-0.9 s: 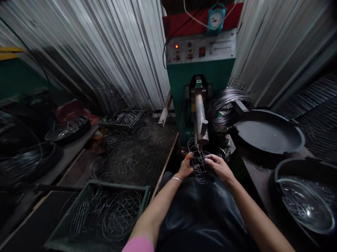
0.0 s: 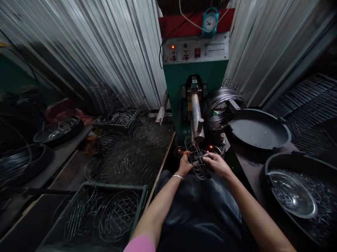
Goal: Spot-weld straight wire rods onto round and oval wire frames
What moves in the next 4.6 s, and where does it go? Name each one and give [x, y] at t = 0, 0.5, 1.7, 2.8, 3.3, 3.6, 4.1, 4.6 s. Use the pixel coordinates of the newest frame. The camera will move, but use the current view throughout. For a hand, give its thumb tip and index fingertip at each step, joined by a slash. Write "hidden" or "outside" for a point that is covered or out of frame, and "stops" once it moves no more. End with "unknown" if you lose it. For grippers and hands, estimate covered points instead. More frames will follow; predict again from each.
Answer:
left hand: [198, 163]/[191, 154] [199, 164]/[191, 155] [198, 157]/[189, 152] [194, 155]/[189, 151] [194, 158]/[192, 157] [191, 154]/[191, 158] [191, 163]/[185, 154] [197, 167]/[195, 160]
right hand: [203, 158]/[203, 160] [204, 161]/[203, 161] [203, 157]/[203, 158] [205, 160]/[205, 162] [206, 167]/[204, 166] [202, 158]/[199, 157] [210, 166]/[208, 165] [206, 162]/[204, 164]

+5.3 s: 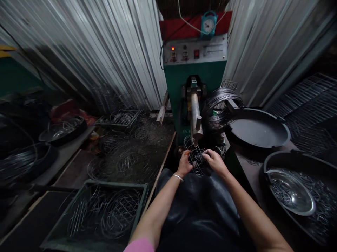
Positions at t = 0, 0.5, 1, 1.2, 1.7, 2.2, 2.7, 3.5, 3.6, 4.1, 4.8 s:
left hand: [195, 163]/[193, 153] [195, 162]/[193, 152] [195, 160]/[189, 148] [196, 160]/[189, 150] [196, 154]/[189, 147] [195, 151]/[189, 147] [195, 156]/[189, 150] [193, 155]/[190, 151] [193, 155]/[191, 152] [192, 155]/[191, 154] [191, 152]/[192, 156]
right hand: [203, 154]/[203, 157] [202, 156]/[202, 157] [203, 157]/[202, 157] [204, 163]/[204, 165] [199, 151]/[199, 153] [202, 155]/[201, 156] [203, 162]/[203, 164] [203, 160]/[203, 161] [203, 160]/[204, 162] [203, 159]/[203, 159] [199, 151]/[199, 152]

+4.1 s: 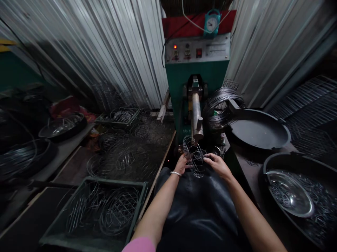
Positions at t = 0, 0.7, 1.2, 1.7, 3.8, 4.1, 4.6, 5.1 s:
round wire rack frame: [194, 157] [193, 156] [193, 156] [193, 155] [191, 160] [190, 165] [192, 170] [192, 173]
slim metal hand tool with dark handle: hidden hidden hidden hidden hidden [216, 190] [215, 199] [213, 199]
right hand: [203, 158]/[202, 159] [199, 150]/[198, 152] [195, 156]/[196, 158] [194, 155]/[194, 157] unknown

